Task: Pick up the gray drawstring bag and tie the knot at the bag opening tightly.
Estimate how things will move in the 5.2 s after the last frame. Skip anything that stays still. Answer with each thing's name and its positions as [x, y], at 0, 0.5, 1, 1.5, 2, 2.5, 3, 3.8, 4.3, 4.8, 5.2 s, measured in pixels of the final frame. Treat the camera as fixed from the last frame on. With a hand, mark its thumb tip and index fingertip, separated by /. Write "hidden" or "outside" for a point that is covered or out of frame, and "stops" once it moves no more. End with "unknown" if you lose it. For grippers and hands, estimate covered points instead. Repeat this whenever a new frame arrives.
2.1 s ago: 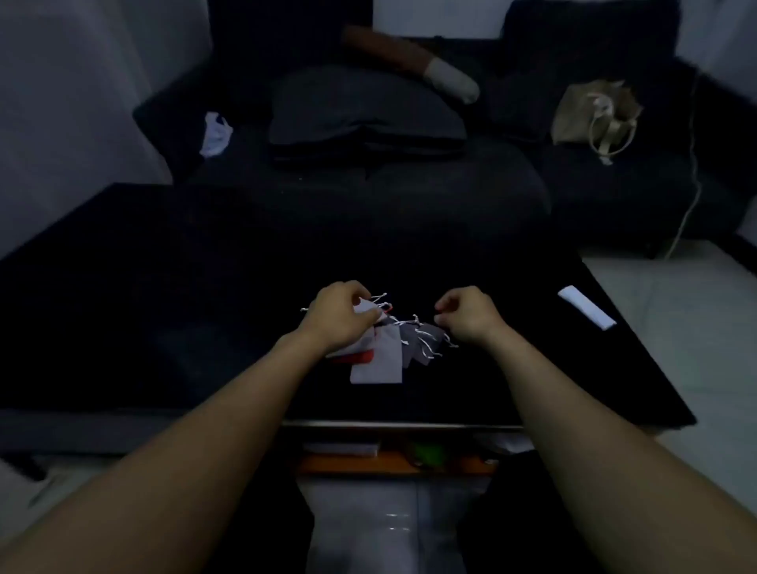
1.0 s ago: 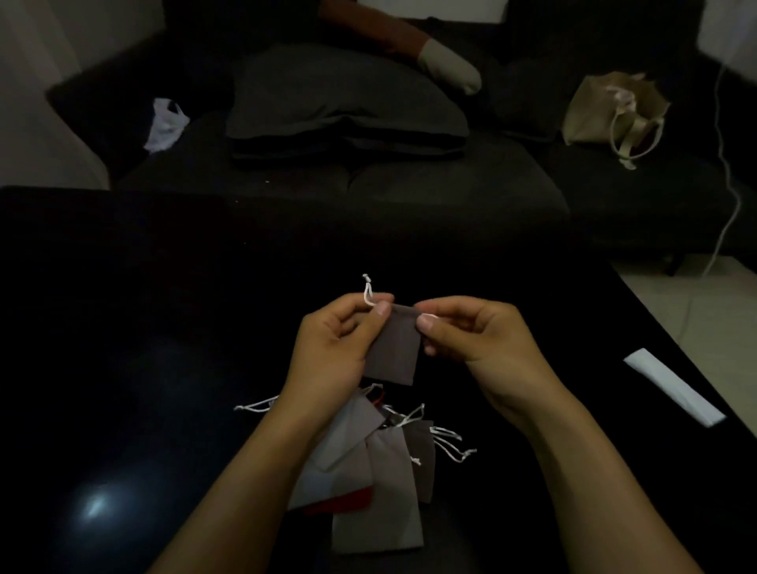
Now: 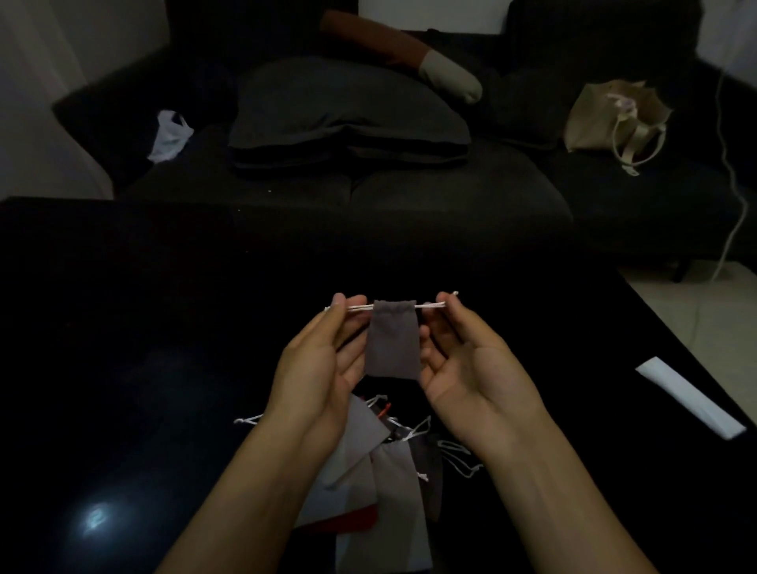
small dark gray drawstring bag: [393, 340] [381, 307] [397, 331] [397, 347] [380, 365] [377, 375] [379, 376] [410, 414] [416, 424] [409, 416] [414, 391]
left hand: [344, 298]/[367, 301] [309, 291]/[338, 290] [417, 336]/[422, 311] [392, 321]/[408, 304] [380, 307]/[404, 321] [385, 319]/[402, 310] [392, 333]/[400, 317] [407, 339]/[418, 366] [406, 345]/[425, 370] [405, 332]/[412, 366] [385, 326]/[404, 328]
right hand: [436, 298]/[425, 293] [444, 305]/[439, 297] [444, 301]/[440, 304] [427, 307]/[417, 292] [410, 323]/[402, 312] [423, 314]/[405, 298] [406, 326]/[393, 319] [405, 323]/[401, 321] [410, 338]/[402, 338] [415, 330]/[398, 327] [406, 337]/[409, 330]

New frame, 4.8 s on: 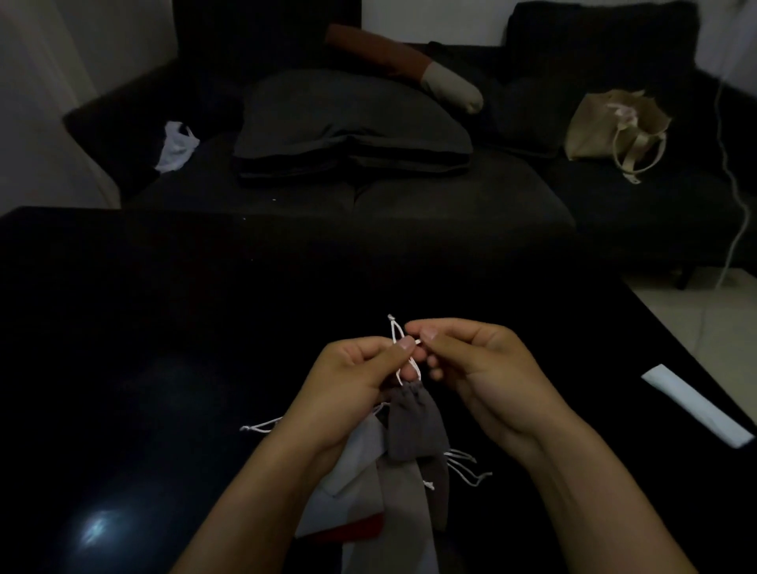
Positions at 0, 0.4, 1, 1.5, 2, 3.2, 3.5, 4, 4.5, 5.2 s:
small dark gray drawstring bag: [415, 423] [420, 398] [424, 414] [412, 394] [409, 343] [393, 339] [403, 383] [403, 370] [394, 380] [374, 398]
left hand: [411, 339]/[418, 373] [391, 333]/[410, 336] [408, 348]/[413, 338] [406, 338]/[414, 321] [373, 318]/[387, 329] [381, 328]/[393, 366] [400, 330]/[413, 364] [372, 317]/[403, 331] [385, 335]/[380, 375] [395, 347]/[407, 343]
right hand: [421, 337]/[404, 334] [413, 344]/[415, 337] [408, 358]/[406, 346] [412, 341]/[406, 322] [456, 313]/[458, 293] [404, 353]/[414, 378] [417, 335]/[438, 358] [413, 324]/[420, 362] [405, 348]/[424, 380] [414, 344]/[408, 337]

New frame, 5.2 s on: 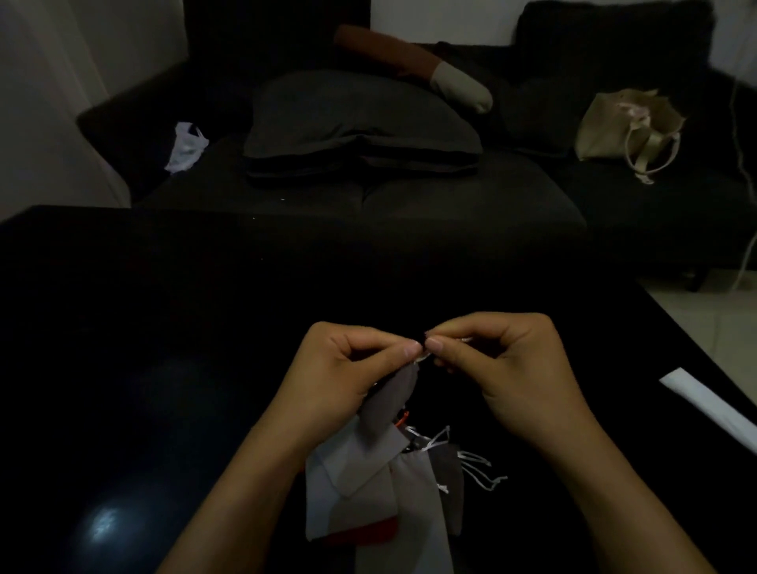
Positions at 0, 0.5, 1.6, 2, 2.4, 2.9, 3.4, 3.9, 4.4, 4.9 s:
small dark gray drawstring bag: [389, 399] [391, 411] [395, 422] [396, 403] [409, 426] [424, 418] [430, 417] [414, 387] stops
left hand: [411, 347]/[423, 344] [416, 362]/[432, 365] [412, 366]/[424, 366] [402, 352]/[399, 335] [425, 381]/[426, 351] [434, 365]/[428, 329] [440, 366]/[432, 326] [412, 332]/[423, 324] stops
right hand: [430, 345]/[425, 338] [422, 365]/[417, 362] [425, 356]/[428, 370] [446, 354]/[432, 345] [419, 364]/[411, 354] [446, 342]/[440, 334] [440, 347]/[434, 339] [424, 333]/[424, 338] [426, 328]/[422, 332] [426, 339]/[420, 336]

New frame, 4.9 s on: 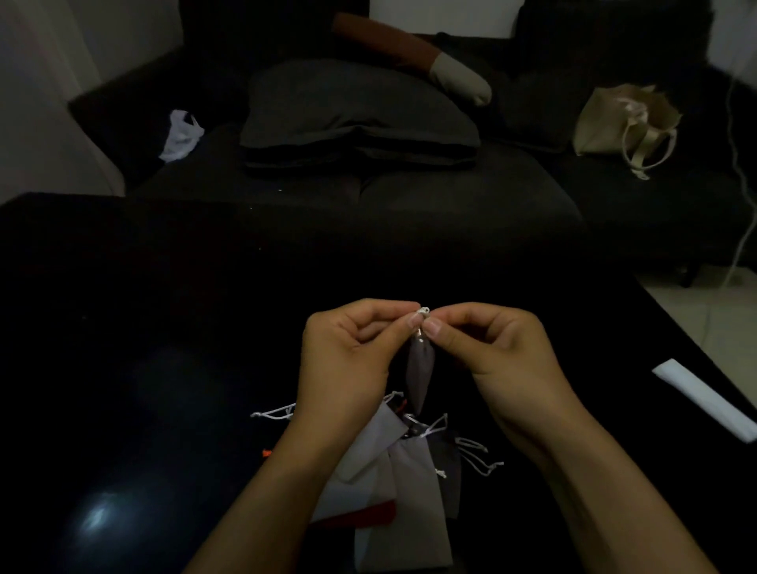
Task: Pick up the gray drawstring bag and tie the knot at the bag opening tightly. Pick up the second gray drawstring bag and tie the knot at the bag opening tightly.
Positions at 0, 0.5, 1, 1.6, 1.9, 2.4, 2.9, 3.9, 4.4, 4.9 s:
small dark gray drawstring bag: [420, 374] [430, 380] [438, 390] [424, 385] [417, 383] [412, 363] [418, 355] [563, 397] [563, 397] hidden
small dark gray drawstring bag: [446, 475] [446, 475] [446, 475] [446, 475] [446, 475] [446, 475] [446, 475] [446, 475] [400, 424] [442, 310]
pile of light gray and red pouches: [383, 484] [383, 484] [383, 484] [383, 484] [383, 484] [383, 484] [383, 484] [384, 495] [343, 450] [350, 454]
left hand: [416, 318]/[423, 306] [420, 328]/[427, 318] [425, 334]/[433, 328] [426, 333]/[431, 318] [442, 351]/[438, 329] [398, 304]/[410, 308] [382, 304]/[391, 303] [414, 507]/[412, 379] [374, 449]/[373, 360] [431, 338]/[414, 318]
right hand: [426, 326]/[421, 323] [437, 335]/[424, 337] [437, 341]/[427, 349] [433, 321]/[436, 345] [431, 326]/[435, 337] [435, 315]/[438, 329] [432, 312]/[434, 326] [422, 471]/[422, 426] [434, 397]/[433, 389] [474, 291]/[456, 295]

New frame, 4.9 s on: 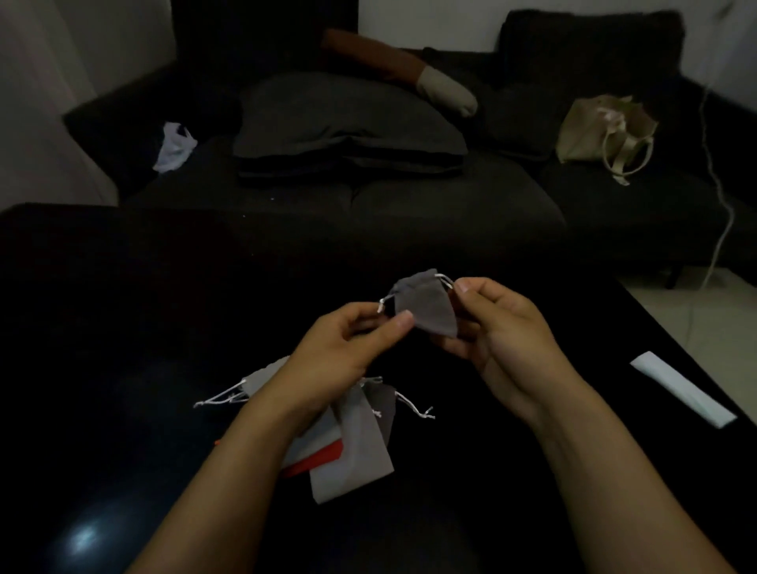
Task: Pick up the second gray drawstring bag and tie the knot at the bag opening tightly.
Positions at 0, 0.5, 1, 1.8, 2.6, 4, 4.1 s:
small dark gray drawstring bag: [425, 304] [411, 315] [383, 323] [408, 341] [399, 383] [405, 378] [403, 376]
left hand: [413, 328]/[400, 314] [393, 288]/[421, 305] [363, 278]/[389, 280] [356, 274]/[369, 287] [392, 291]/[415, 306] [402, 315]/[418, 317] [401, 313]/[412, 311]
right hand: [455, 286]/[438, 290] [448, 291]/[434, 298] [435, 299]/[426, 312] [467, 267]/[481, 301] [424, 302]/[414, 285] [422, 320]/[406, 321] [414, 329]/[402, 333]

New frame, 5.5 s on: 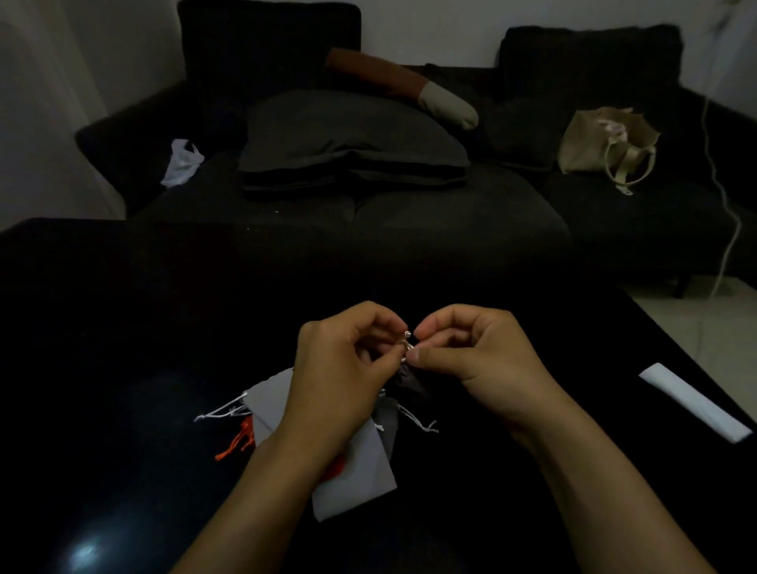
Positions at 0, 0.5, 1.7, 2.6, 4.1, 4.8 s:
small dark gray drawstring bag: [408, 381] hidden [425, 389] [443, 351] [393, 356] [391, 377]
left hand: [407, 349]/[411, 331] [400, 330]/[405, 317] [400, 337]/[380, 318] [390, 326]/[408, 321] [386, 317]/[398, 340] [393, 323]/[408, 333]
right hand: [410, 362]/[415, 342] [399, 351]/[384, 339] [413, 337]/[417, 333] [451, 292]/[423, 304] [413, 337]/[410, 332] [413, 349]/[412, 345]

